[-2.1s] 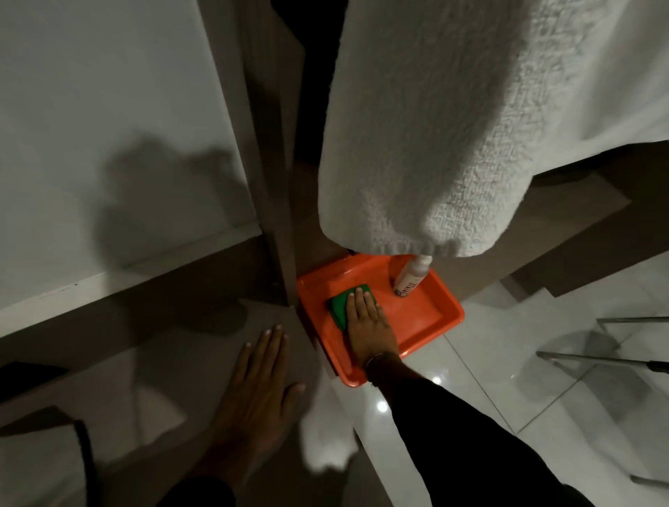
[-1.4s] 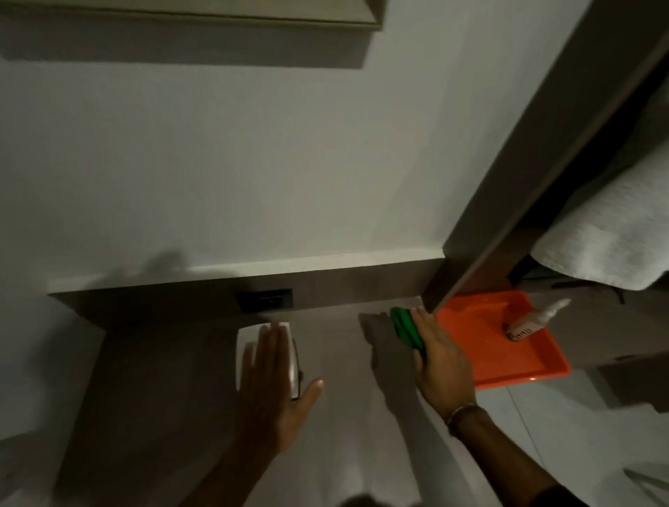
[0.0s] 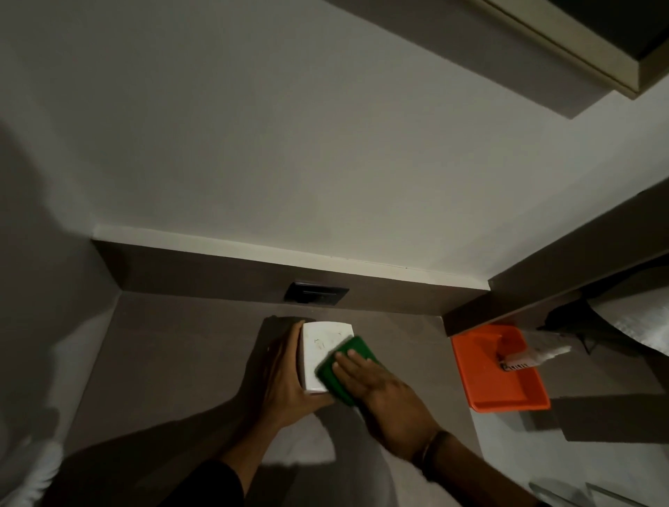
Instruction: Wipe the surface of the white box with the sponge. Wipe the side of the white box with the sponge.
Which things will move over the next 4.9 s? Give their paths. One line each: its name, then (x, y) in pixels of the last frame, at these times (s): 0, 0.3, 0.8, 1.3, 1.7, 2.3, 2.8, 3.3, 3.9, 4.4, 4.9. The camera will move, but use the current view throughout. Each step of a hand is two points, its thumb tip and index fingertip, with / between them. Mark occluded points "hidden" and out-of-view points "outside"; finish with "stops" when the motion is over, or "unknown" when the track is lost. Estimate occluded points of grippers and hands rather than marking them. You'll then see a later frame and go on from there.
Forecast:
green sponge: (346, 369) (331, 349) (352, 373) (361, 367) (355, 391) (339, 377) (329, 370) (349, 328) (411, 426) (368, 378) (374, 364)
left hand: (332, 391)/(309, 332) (341, 384)/(310, 321) (343, 392)/(307, 321) (343, 394)/(317, 326) (341, 392)/(301, 327) (338, 391)/(303, 326) (336, 368)/(305, 333) (344, 395)/(309, 321) (358, 351)/(356, 319) (351, 352)/(365, 333) (353, 353)/(368, 334)
right hand: (360, 394)/(338, 357) (340, 389)/(323, 348) (368, 402)/(344, 362) (372, 381)/(354, 339) (365, 414)/(346, 370) (354, 404)/(329, 367) (334, 408)/(306, 371) (372, 351)/(359, 312) (420, 419)/(407, 406) (357, 378)/(377, 364) (359, 375)/(376, 356)

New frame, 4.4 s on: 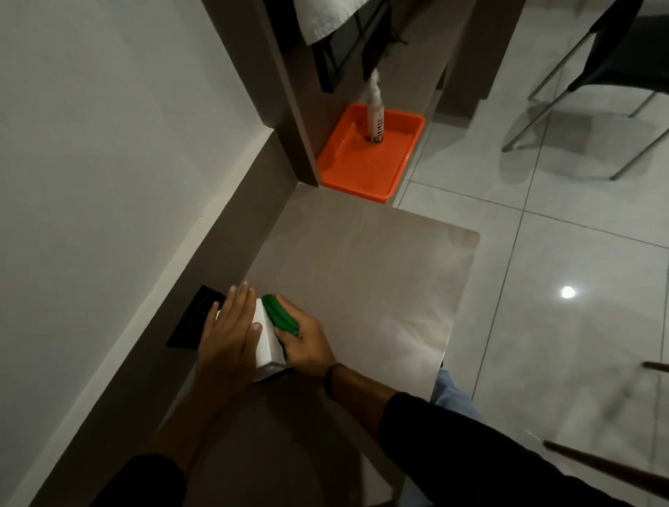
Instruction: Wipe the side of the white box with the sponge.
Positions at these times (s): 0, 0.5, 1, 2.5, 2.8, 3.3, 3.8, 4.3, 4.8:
green sponge: (279, 315) (271, 302) (282, 318) (294, 334) (299, 339) (291, 343) (299, 338) (280, 314) (283, 318)
right hand: (275, 326)/(277, 296) (275, 321)/(269, 294) (281, 330)/(275, 306) (290, 329)/(287, 326) (291, 343)/(290, 335) (288, 347)/(289, 339) (290, 333)/(289, 327) (281, 310)/(280, 303) (291, 328)/(273, 312)

